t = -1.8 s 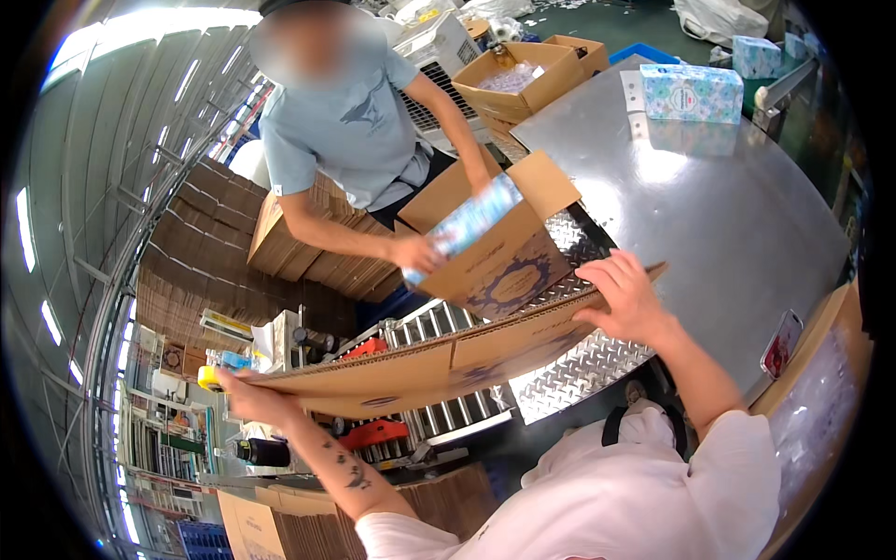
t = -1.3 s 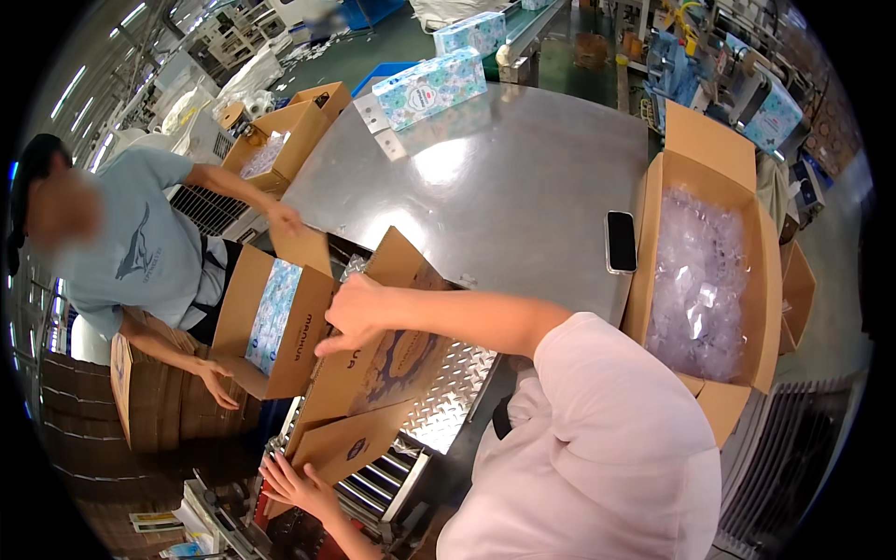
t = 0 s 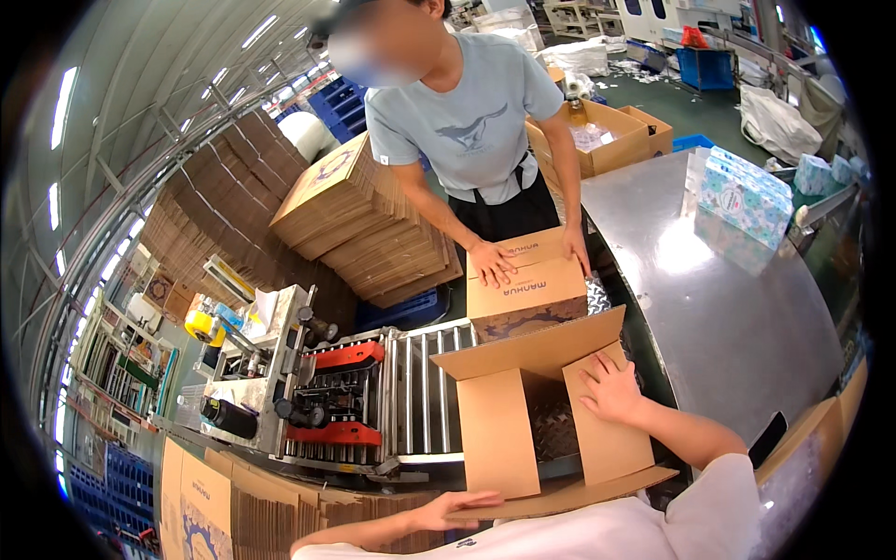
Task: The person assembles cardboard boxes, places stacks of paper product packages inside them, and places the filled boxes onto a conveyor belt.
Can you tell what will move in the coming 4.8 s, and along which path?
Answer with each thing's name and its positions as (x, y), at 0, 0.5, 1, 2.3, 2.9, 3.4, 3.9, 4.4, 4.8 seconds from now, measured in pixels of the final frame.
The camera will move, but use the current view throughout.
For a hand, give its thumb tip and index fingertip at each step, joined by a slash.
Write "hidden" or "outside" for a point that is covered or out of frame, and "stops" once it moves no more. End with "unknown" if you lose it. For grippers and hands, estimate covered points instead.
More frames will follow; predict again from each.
brown printed cardboard box: (553, 424) (531, 438) (592, 404) (525, 408) (541, 402) (579, 388) (569, 406) (567, 385) (556, 395)
stack of three blue floral tissue packs: (745, 196) (745, 196) (745, 196) (745, 196) (745, 196) (745, 196) (745, 196) (736, 203) (731, 212)
left hand: (478, 525)/(498, 495) (466, 456)/(466, 460) (460, 416)/(467, 414) (472, 435)/(444, 416) (484, 430)/(479, 417) (530, 419)/(521, 404) (514, 440)/(502, 429) (520, 434)/(513, 423) (515, 445)/(504, 439)
right hand: (584, 400)/(585, 374) (538, 399)/(547, 361) (675, 360)/(670, 348) (584, 400)/(587, 376) (613, 399)/(629, 381) (628, 374)/(644, 366) (719, 209)/(722, 205) (745, 181)/(754, 182) (742, 170)/(750, 175)

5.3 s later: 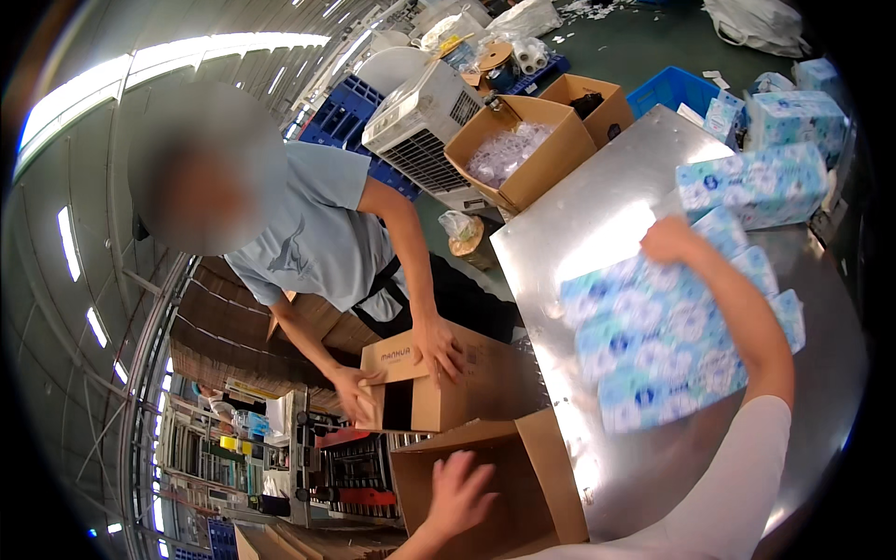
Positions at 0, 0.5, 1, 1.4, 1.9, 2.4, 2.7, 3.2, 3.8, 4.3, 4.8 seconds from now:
stack of three blue floral tissue packs: (672, 329) (658, 447) (649, 445) (508, 508) (465, 503) (492, 490) (500, 499) (523, 490) (521, 483) (516, 493) (516, 493)
black smartphone: outside outside outside outside outside outside outside (721, 559) (726, 552) stops
left hand: (492, 497)/(488, 467) (592, 501)/(592, 454) (581, 461)/(579, 410) outside/(427, 510) (450, 510)/(428, 487) (471, 472)/(470, 466) (480, 455)/(474, 447) (520, 439)/(497, 434) (545, 472)/(540, 469) (446, 498)/(449, 480) (426, 489)/(409, 472)
right hand: (645, 249)/(651, 250) (777, 329)/(770, 321) (769, 376)/(745, 364) (596, 469)/(576, 464) (478, 506)/(474, 481) (477, 480)/(483, 466) (488, 458)/(496, 446) outside outside unknown

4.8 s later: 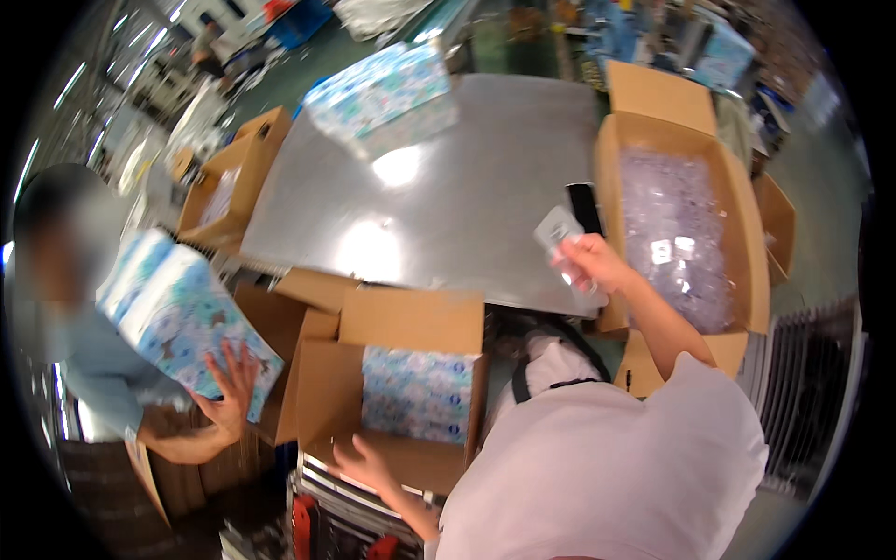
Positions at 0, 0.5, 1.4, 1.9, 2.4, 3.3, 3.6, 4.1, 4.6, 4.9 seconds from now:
brown printed cardboard box: (392, 392) (388, 402) (380, 405) (380, 405) (380, 405) (393, 366) stops
stack of three blue floral tissue packs: (381, 88) (381, 88) (381, 88) (381, 88) (381, 88) (381, 88) (381, 88) (378, 98) (379, 107) (373, 121)
small clear plastic packet: (563, 238) hidden hidden hidden (413, 368) (413, 368) (413, 368) hidden hidden hidden
left hand: (357, 438)/(333, 446) (361, 441)/(342, 448) (391, 380)/(367, 372) (413, 403)/(397, 403) (370, 471)/(339, 483) (366, 430)/(364, 430) (370, 436)/(366, 441) (376, 437)/(373, 447) (377, 439)/(375, 449) (330, 471)/(330, 476)
right hand: (561, 242)/(555, 263) (447, 324)/(444, 317) (541, 253)/(538, 244) (493, 332)/(488, 323) (448, 356)/(437, 326) (419, 221)/(418, 218) (375, 125)/(374, 118) (369, 90)/(373, 80) (366, 83)/(378, 72) (373, 86)/(376, 85)

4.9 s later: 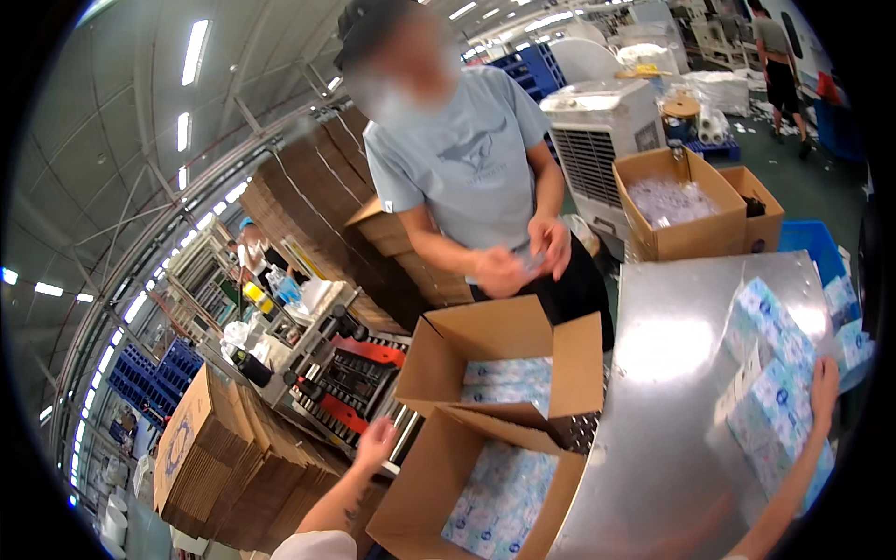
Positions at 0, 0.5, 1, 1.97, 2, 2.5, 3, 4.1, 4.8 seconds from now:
stack of three blue floral tissue packs: (784, 392) (769, 390) (710, 487) (682, 527) (682, 527) (682, 527) (691, 526) (575, 515) (460, 485)
left hand: (389, 425)/(388, 420) (593, 348)/(603, 345) (584, 520)/(628, 487) (517, 554)/(536, 540) (521, 555)/(540, 542) (553, 485)/(577, 455) (626, 517)/(667, 462) (496, 532)/(518, 490) (398, 486)/(402, 455)
right hand: (823, 368)/(826, 366) (814, 372)/(818, 371) (728, 426)/(735, 440) (774, 434)/(787, 388) (767, 436)/(782, 390) (762, 481)/(797, 448) outside/(738, 558) (687, 532)/(687, 509) (540, 512)/(541, 502)

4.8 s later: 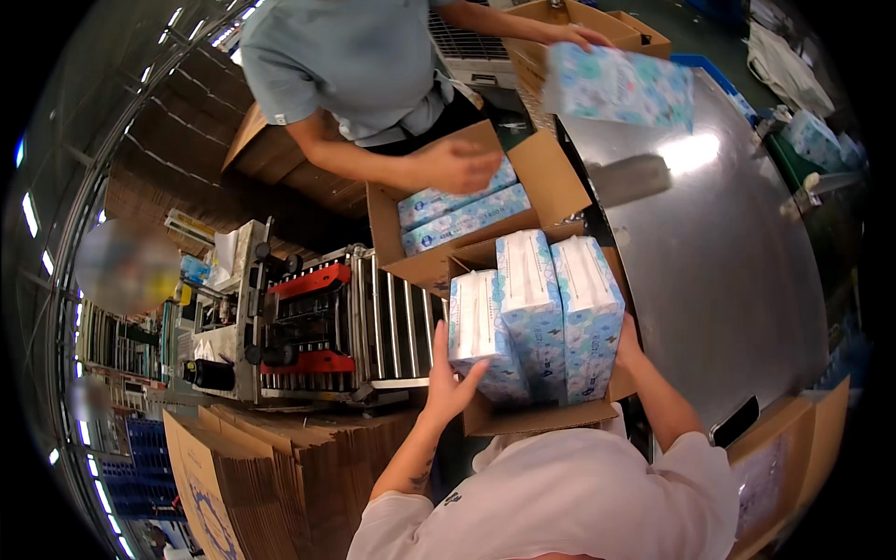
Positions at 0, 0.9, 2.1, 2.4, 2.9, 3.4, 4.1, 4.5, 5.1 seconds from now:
brown printed cardboard box: (539, 350) (539, 350) (534, 336) (535, 332) (538, 338) (562, 337) (533, 336) (479, 351) (476, 347)
stack of three blue floral tissue packs: (536, 319) (537, 336) (563, 344) (563, 344) (563, 344) (563, 344) (513, 340) (439, 361) hidden
left hand: (484, 362)/(457, 329) (521, 273)/(503, 254) (534, 411)/(532, 377) (532, 382)/(514, 353) (462, 295)/(455, 292) (531, 281)/(512, 262) (472, 306)/(461, 305) (420, 351)/(421, 360) (419, 322)/(422, 324)
right hand: (606, 312)/(596, 306) (539, 291)/(542, 265) (522, 271)/(531, 240) (525, 327)/(539, 299) (537, 320)/(540, 303) (547, 335)/(547, 317) (631, 311)/(622, 307) (573, 290)/(567, 294) (563, 297)/(569, 288)

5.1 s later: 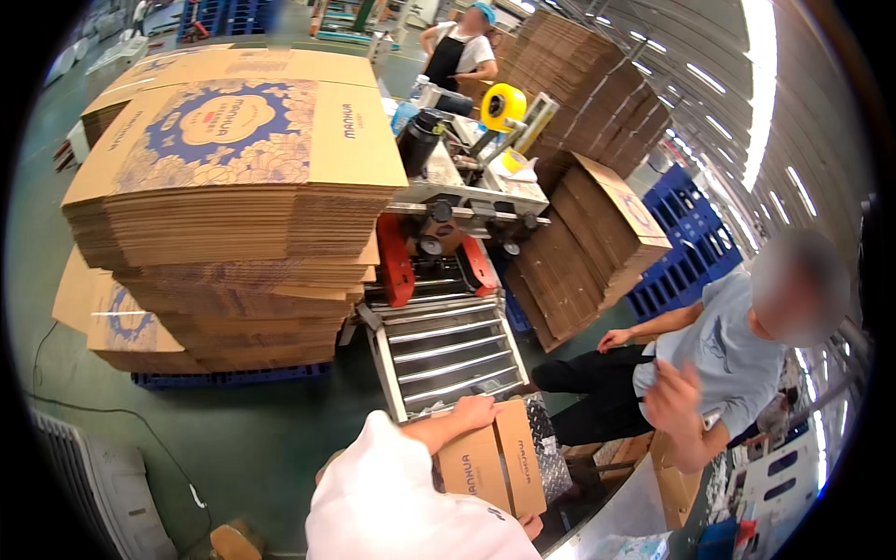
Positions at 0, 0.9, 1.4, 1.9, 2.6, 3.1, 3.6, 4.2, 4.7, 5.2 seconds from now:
brown printed cardboard box: (490, 465) (486, 448) (493, 313) (482, 264) (475, 261) (475, 261) hidden hidden hidden hidden
brown printed cardboard box: (231, 126) (231, 126) (231, 126) (231, 126) (231, 126) hidden hidden (516, 464) (501, 459) (492, 458)
left hand: (497, 408)/(487, 405) (492, 397)/(480, 397) (497, 350)/(501, 330) (481, 281)/(481, 266) (399, 270)/(406, 258) (330, 182)/(320, 162) (709, 484)/(733, 443) (534, 397)/(553, 383) (507, 418)/(495, 424) (467, 481)/(462, 458)
right hand: (527, 511)/(529, 512) (508, 513)/(499, 520) (506, 374)/(506, 389) (446, 411)/(445, 411) (442, 526)/(437, 530) (412, 500)/(409, 503) (520, 463)/(546, 449) (573, 514)/(585, 520) (575, 511)/(577, 519) (576, 491)/(576, 494)

